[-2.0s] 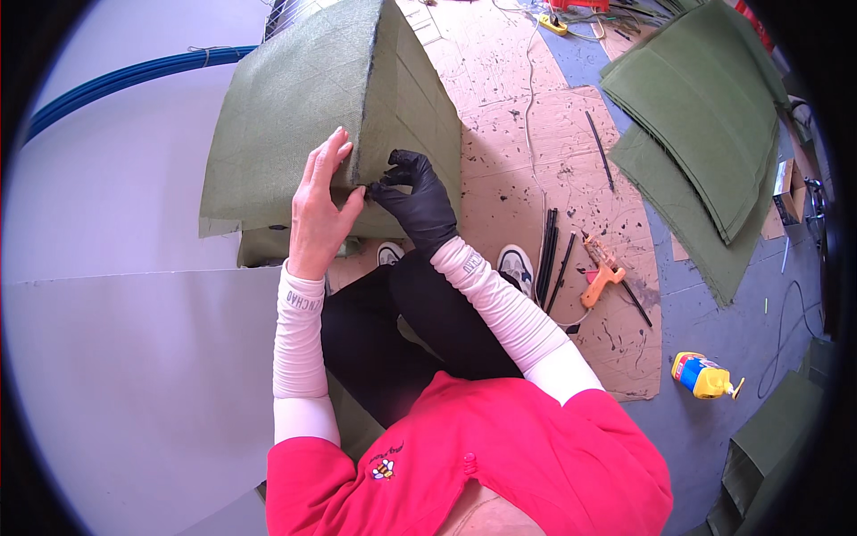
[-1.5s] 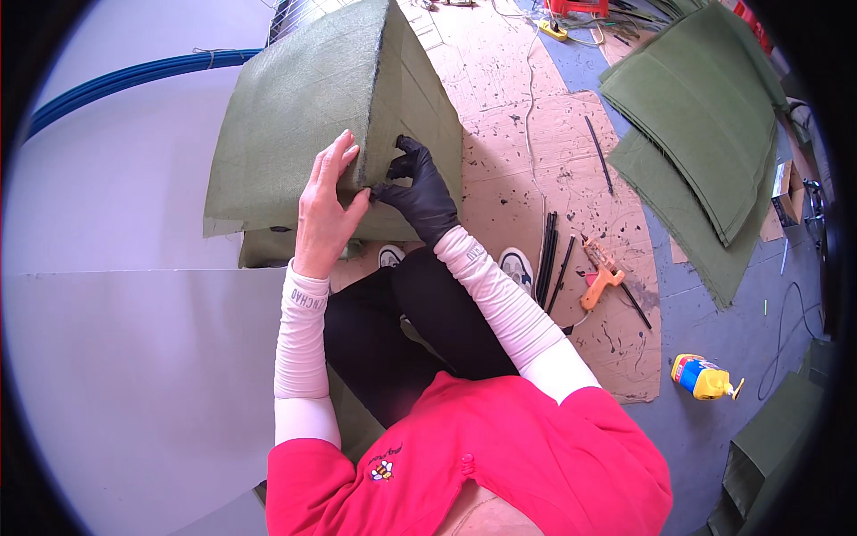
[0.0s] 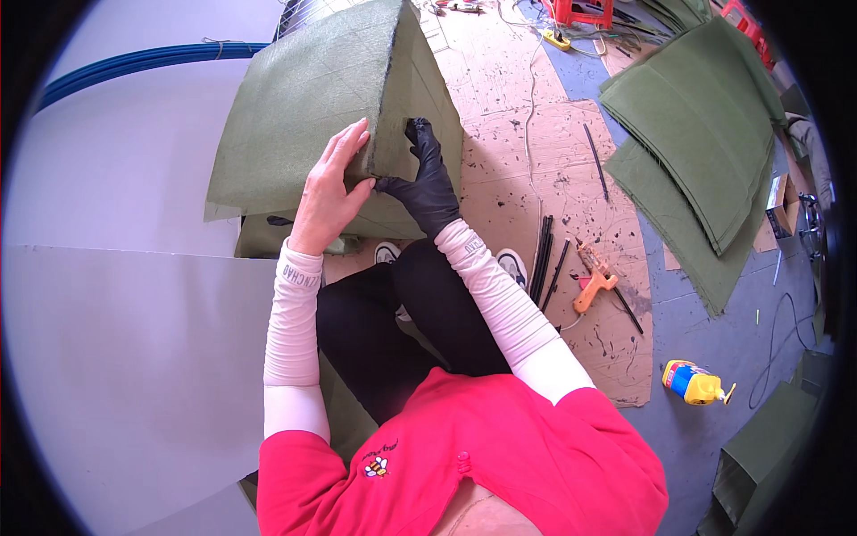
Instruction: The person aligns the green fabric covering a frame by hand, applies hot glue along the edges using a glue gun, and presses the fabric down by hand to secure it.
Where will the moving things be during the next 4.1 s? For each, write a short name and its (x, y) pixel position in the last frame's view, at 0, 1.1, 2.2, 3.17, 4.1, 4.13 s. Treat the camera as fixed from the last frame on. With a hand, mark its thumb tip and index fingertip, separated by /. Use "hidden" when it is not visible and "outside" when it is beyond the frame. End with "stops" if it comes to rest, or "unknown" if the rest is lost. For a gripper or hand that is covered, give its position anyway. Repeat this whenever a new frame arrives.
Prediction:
left hand: (368, 181)/(365, 120) (366, 179)/(367, 121) (373, 181)/(372, 118) (368, 188)/(363, 200) (425, 199)/(371, 176) (428, 197)/(371, 173)
right hand: (371, 180)/(418, 122) (396, 167)/(440, 117) (412, 116)/(430, 95) (445, 115)/(442, 94) (499, 134)/(502, 116) unknown

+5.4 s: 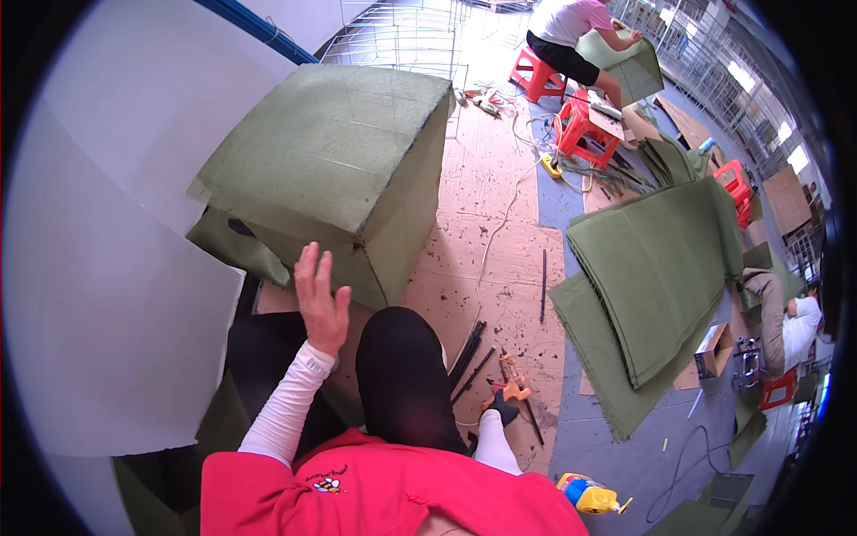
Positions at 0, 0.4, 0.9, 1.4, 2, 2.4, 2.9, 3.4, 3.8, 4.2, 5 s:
green fabric-covered wire box frame: (341, 174) (341, 174) (326, 180) (338, 178) (360, 169) (381, 174) (390, 188) (390, 188) (390, 188) (390, 188) (370, 188)
orange hot glue gun: (513, 385) (509, 386) (550, 397) (476, 315) (515, 249) (561, 263) (570, 335) (548, 349) (546, 332) (536, 325) (500, 275)
left hand: (335, 294)/(311, 262) (277, 259)/(253, 238) (204, 192)/(209, 197) (211, 192)/(216, 188) (249, 219)/(252, 211) (287, 274)/(284, 254) (442, 353)/(454, 316) (465, 362)/(485, 332) (467, 372)/(482, 346) (420, 316)/(441, 289) (449, 208)/(473, 178)
right hand: (486, 389)/(493, 406) (483, 397)/(490, 406) (527, 420)/(527, 413) (426, 344)/(428, 321) (452, 247)/(456, 237) (502, 269)/(511, 247) (477, 342)/(505, 299) (465, 357)/(496, 319) (522, 341)/(527, 312) (530, 342)/(535, 321) (496, 278)/(486, 257)

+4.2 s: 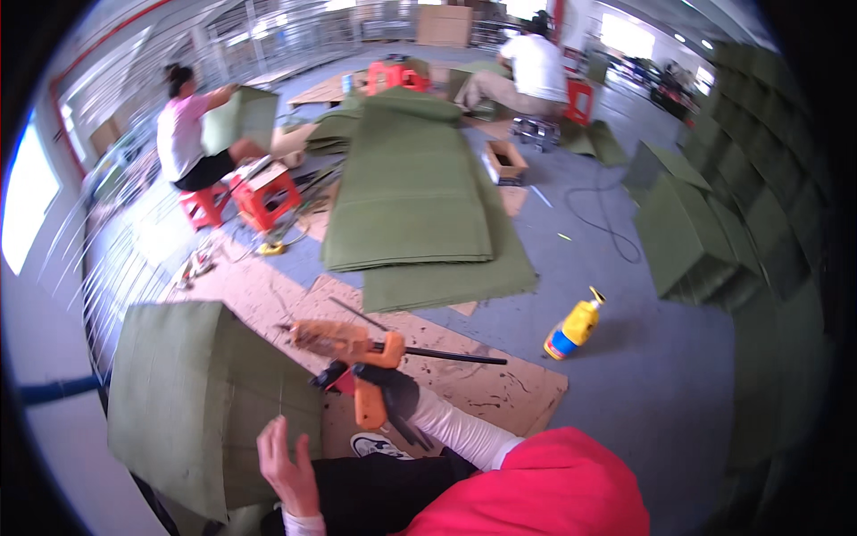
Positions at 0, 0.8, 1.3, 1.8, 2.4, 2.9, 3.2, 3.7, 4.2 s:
green fabric-covered wire box frame: (204, 406) (195, 417) (188, 413) (195, 405) (191, 408) stops
orange hot glue gun: (351, 352) (302, 360) (290, 367) (285, 374) (275, 365) (274, 364) (272, 365) (269, 363) (280, 361)
left hand: (296, 443)/(278, 418) (230, 372)/(215, 341) (219, 374)/(207, 349) (208, 434)/(198, 415) (233, 384)/(222, 365) (235, 373)/(224, 358) (234, 371)/(223, 352) (234, 366)/(224, 347) (233, 364)/(224, 345)
right hand: (363, 363)/(353, 349) (304, 363)/(287, 360) (297, 374)/(283, 374) (292, 381)/(276, 380) (283, 373)/(263, 373) (279, 376)/(261, 377) (279, 374)/(257, 374) (277, 372)/(256, 372) (278, 381)/(267, 375)

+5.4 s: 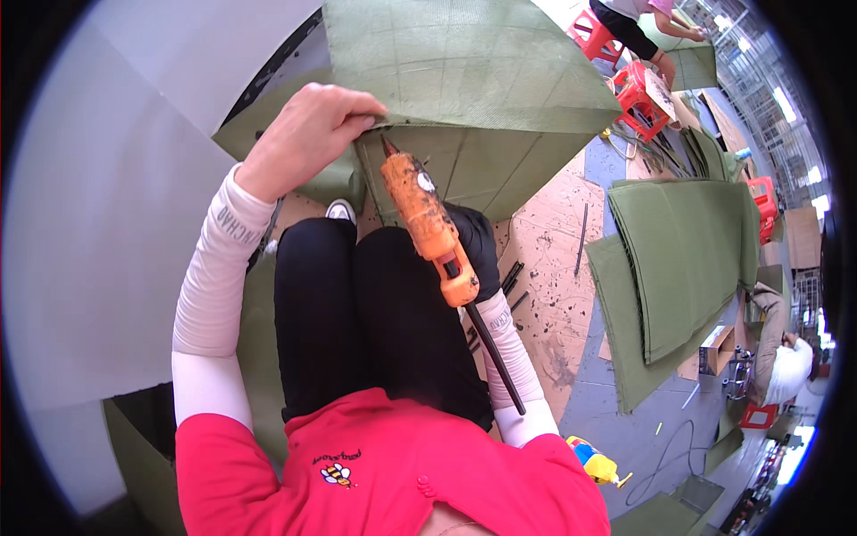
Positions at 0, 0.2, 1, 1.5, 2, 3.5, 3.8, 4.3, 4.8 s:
green fabric-covered wire box frame: (462, 100) (463, 103) (467, 111) (467, 112) (469, 116) hidden (472, 119) stops
orange hot glue gun: (426, 221) (419, 214) (407, 215) (400, 216) (408, 215) (429, 210) (438, 209) (457, 201) (452, 202)
right hand: (422, 246)/(427, 218) (418, 243)/(422, 215) (415, 242)/(420, 214) (406, 248)/(414, 219) (412, 246)/(420, 223) (426, 242)/(439, 217) (434, 239)/(446, 212) (442, 232)/(455, 208) (443, 232)/(454, 211)

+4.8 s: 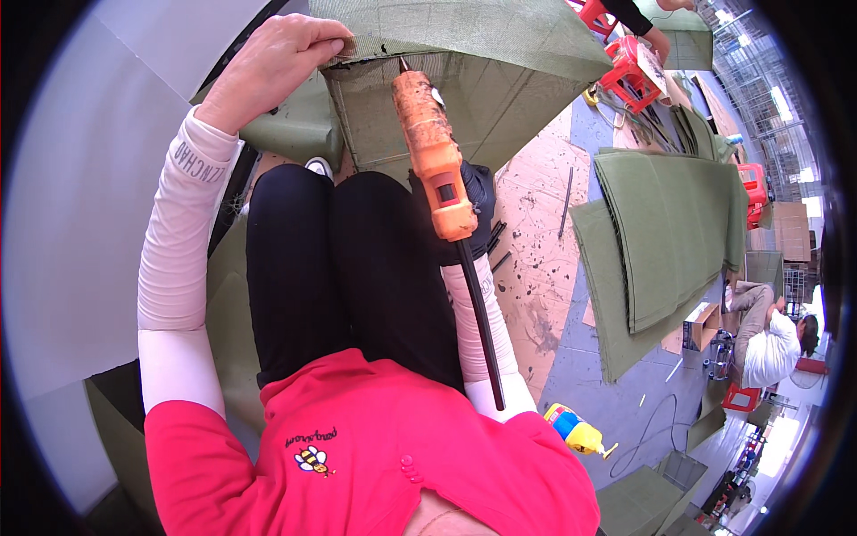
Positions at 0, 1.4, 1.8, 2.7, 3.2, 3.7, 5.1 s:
green fabric-covered wire box frame: (458, 60) (437, 71) (442, 75) (418, 91) (448, 94) (451, 96) hidden
orange hot glue gun: (431, 147) (481, 137) (501, 130) (472, 128) (490, 134) (499, 130) (511, 124)
left hand: (340, 41)/(344, 34) (331, 40)/(333, 32) (334, 39)/(337, 31) (446, 32)/(439, 31) (463, 37)/(455, 37) (459, 35)/(447, 35) unknown
right hand: (421, 179)/(433, 156) (459, 215)/(468, 206) (475, 242)/(480, 233) (488, 228)/(489, 222) (493, 211)/(493, 206) (482, 166)/(481, 161) (476, 179)/(485, 152)

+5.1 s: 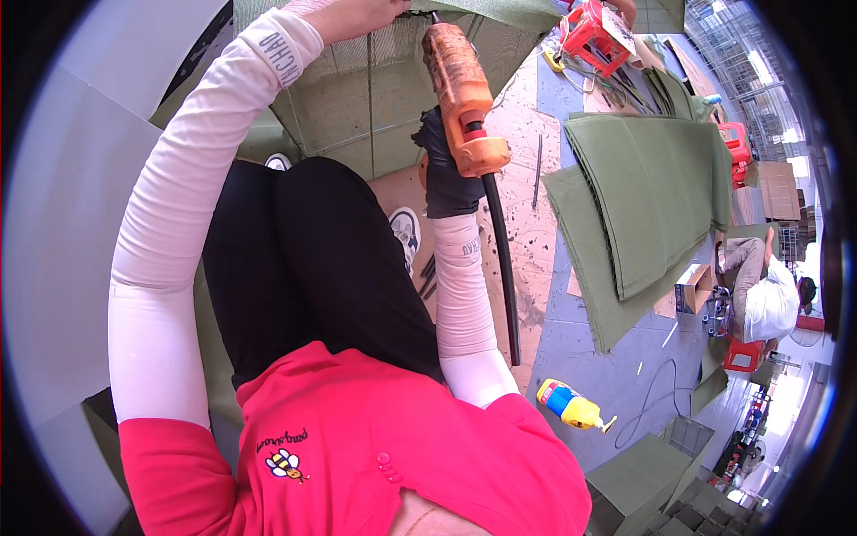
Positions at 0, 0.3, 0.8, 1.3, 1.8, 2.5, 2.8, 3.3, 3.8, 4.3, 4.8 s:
orange hot glue gun: (463, 94) (471, 95) (464, 95) (464, 92) (479, 93) (473, 84) (476, 86) (480, 83) (479, 82) (498, 85) (485, 81)
right hand: (434, 154)/(440, 126) (446, 143)/(459, 119) (426, 147)/(436, 120) (435, 148)/(442, 123) (450, 129)/(464, 112) (443, 127)/(446, 109) (437, 137)/(441, 105) (447, 127)/(453, 97) (454, 124)/(466, 102) (458, 128)/(469, 99) (446, 108)/(455, 87)

